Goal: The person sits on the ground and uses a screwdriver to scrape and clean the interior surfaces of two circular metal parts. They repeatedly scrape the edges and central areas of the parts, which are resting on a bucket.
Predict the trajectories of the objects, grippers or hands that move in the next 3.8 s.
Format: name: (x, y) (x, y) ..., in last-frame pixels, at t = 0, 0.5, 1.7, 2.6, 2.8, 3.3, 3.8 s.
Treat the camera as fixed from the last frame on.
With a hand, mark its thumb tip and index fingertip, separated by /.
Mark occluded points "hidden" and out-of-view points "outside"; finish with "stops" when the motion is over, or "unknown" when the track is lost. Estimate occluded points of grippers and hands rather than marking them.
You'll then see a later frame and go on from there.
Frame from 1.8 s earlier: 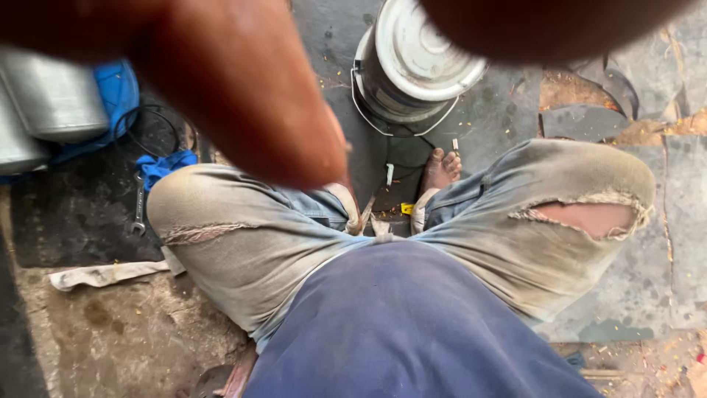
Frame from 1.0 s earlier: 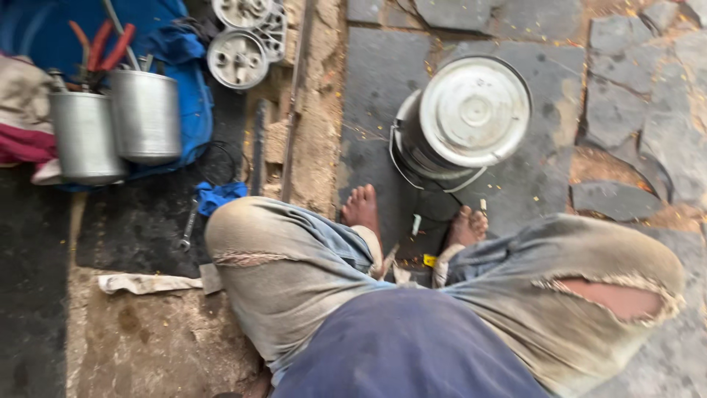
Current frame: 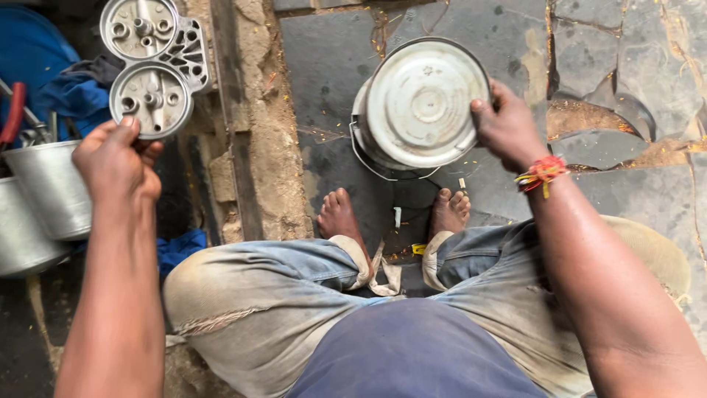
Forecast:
twin-circle metal filter head: (152, 63) (388, 100) (416, 123) (417, 133) stops
black rubber O-ring: (163, 219) (163, 219) (163, 219) (163, 219) (163, 219) (147, 236) (130, 254)
left hand: (130, 117)/(129, 120) (368, 163)/(361, 159) (364, 128)/(345, 110) (334, 192)/(319, 163) (396, 286)/(390, 249) (329, 329)/(329, 309) (117, 250)/(105, 242)
right hand: (473, 98)/(480, 81) (443, 121)/(432, 108) (457, 86)/(455, 82) (518, 105)/(504, 114) (456, 325)/(441, 257) (483, 341)/(456, 281) (449, 301)/(426, 267)

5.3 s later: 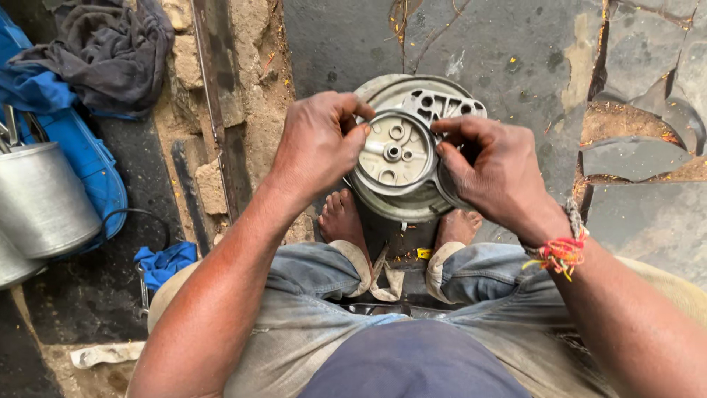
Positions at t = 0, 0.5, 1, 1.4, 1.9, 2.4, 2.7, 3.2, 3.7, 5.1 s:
twin-circle metal filter head: (433, 146) (428, 145) (430, 145) (429, 146) (430, 148) (426, 152) (420, 153) (416, 149) (425, 145) (433, 150)
left hand: (362, 128)/(367, 120) (369, 127)/(374, 119) (363, 125)/(376, 117) (367, 130)/(382, 116) (363, 131)/(387, 112) (359, 131)/(385, 113) (353, 139)/(385, 111) (358, 151)/(383, 100) (360, 154)/(382, 100) (367, 171)/(392, 105)
right hand: (443, 146)/(438, 124) (436, 149)/(432, 127) (437, 155)/(429, 132) (435, 158)/(424, 128) (433, 158)/(418, 123) (431, 155)/(430, 139) (432, 174)/(429, 160) (429, 182)/(415, 169) (431, 193)/(405, 179) (418, 194)/(426, 165)

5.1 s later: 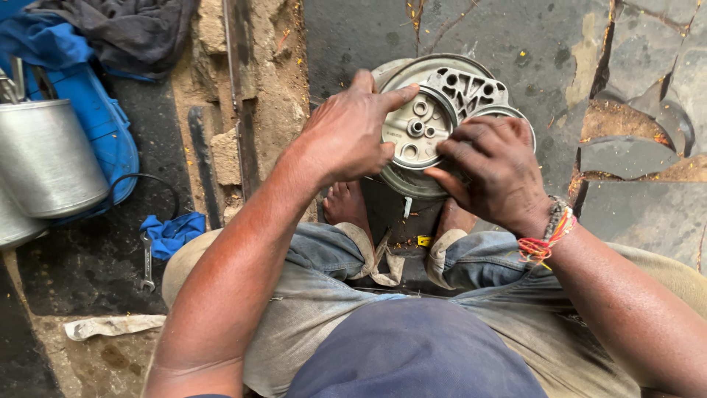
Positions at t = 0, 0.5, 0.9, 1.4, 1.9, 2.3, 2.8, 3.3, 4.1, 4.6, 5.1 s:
twin-circle metal filter head: (457, 125) (452, 129) (452, 125) (453, 123) (445, 130) (442, 126) (441, 125) (443, 124) (444, 119) stops
black rubber O-ring: (416, 127) (414, 133) (420, 131) (418, 132) (410, 141) (411, 140) (410, 138) (411, 136) (413, 130) stops
left hand: (381, 150)/(409, 86) (375, 138)/(403, 104) (391, 136)/(407, 110) (408, 127)/(422, 111) (392, 150)/(427, 127) (393, 152)/(427, 124) (403, 157)/(433, 127) (405, 158)/(434, 124) (418, 155)/(435, 115) (418, 154)/(432, 116) (417, 152)/(421, 114)
right hand: (432, 174)/(441, 145) (445, 149)/(443, 109) (443, 147)/(444, 107) (449, 149)/(460, 118) (437, 171)/(441, 137) (438, 170)/(439, 137) (440, 169)/(435, 150) (439, 166)/(441, 143) (441, 160)/(437, 145) (440, 163)/(431, 154) (436, 164)/(426, 152)

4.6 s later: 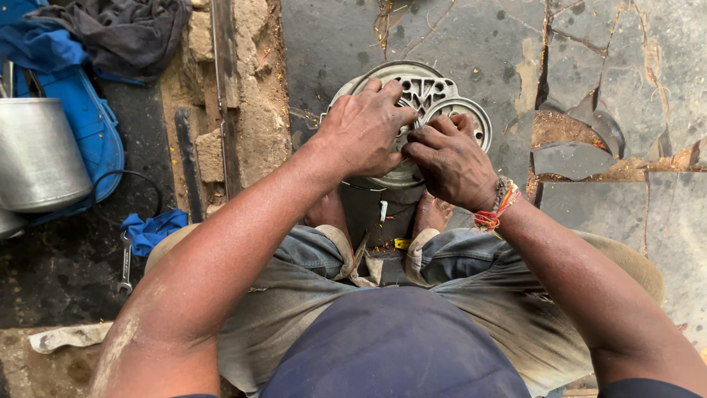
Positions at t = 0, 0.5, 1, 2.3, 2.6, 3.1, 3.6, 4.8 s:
twin-circle metal filter head: (420, 122) (418, 122) (417, 124) (427, 126) (428, 126) (428, 127) (433, 126) (448, 113)
black rubber O-ring: (390, 130) (387, 131) (384, 132) (391, 133) (392, 132) (391, 133) (395, 130) (421, 125)
left hand: (397, 154)/(409, 120) (396, 153)/(398, 119) (394, 160)/(382, 101) (361, 136)/(393, 100) (356, 131)/(394, 98) (356, 130)/(399, 95) (366, 126)/(388, 87) outside
right hand: (417, 163)/(409, 154) (413, 164)/(404, 152) (410, 165)/(403, 153) (411, 172)/(397, 162) (414, 175)/(389, 166) (422, 177)/(377, 163) (415, 174)/(371, 156) (435, 143)/(433, 121)

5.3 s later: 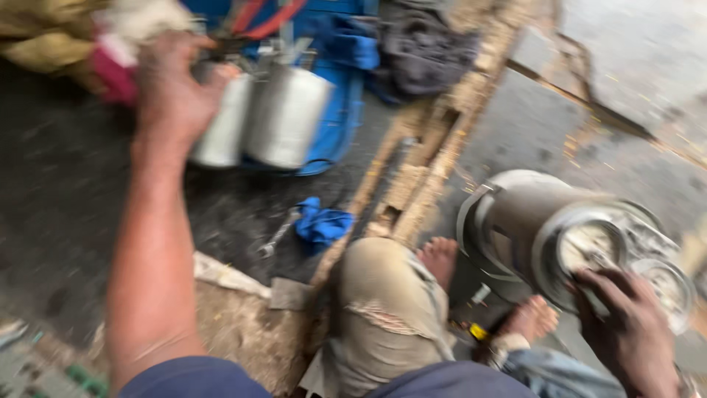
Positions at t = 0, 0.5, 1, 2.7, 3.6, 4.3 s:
twin-circle metal filter head: (627, 265) (606, 230) (609, 223) (606, 247) (633, 259) (616, 254)
black rubber O-ring: (591, 250) (577, 227) (589, 224) (573, 233) (603, 249) (642, 213)
silver metal filter canister: (224, 124) (184, 154) (204, 199) (241, 205) stops
green and yellow screwdriver: hidden hidden (156, 71) hidden (591, 232) (576, 186)
left hand: (234, 77)/(206, 47) (210, 181)/(129, 131) (231, 216)/(153, 154) unknown
right hand: (572, 289)/(577, 274) (564, 249)/(563, 240) (567, 238)/(572, 241) (588, 218)/(597, 209) (620, 260)/(628, 256) (558, 269)/(583, 258)

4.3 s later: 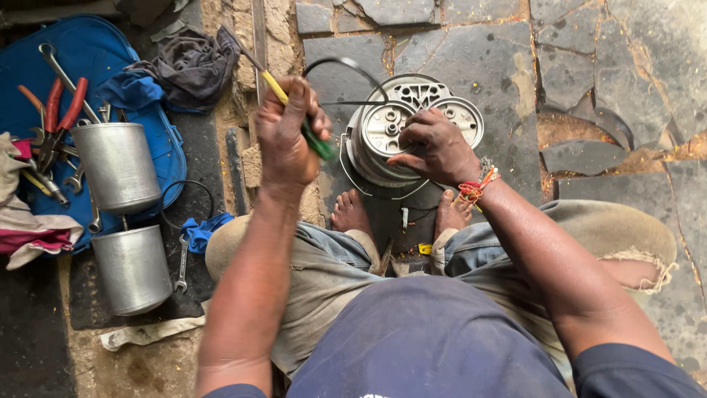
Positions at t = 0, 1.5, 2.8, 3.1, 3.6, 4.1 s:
black rubber O-ring: (345, 81) (397, 133) (391, 125) stops
green and yellow screwdriver: (282, 95) (398, 171) (350, 113) (357, 100) (365, 97) (355, 96)
left hand: (312, 92)/(321, 103) (420, 169)/(424, 181) (372, 122)/(370, 126) (371, 110)/(364, 111) (377, 109)/(368, 108) (372, 109)/(366, 108)
right hand: (392, 161)/(403, 140) (425, 95)/(440, 116) (413, 125)/(418, 124) (416, 121)/(418, 106) (406, 124)/(409, 107) (411, 125)/(405, 104)

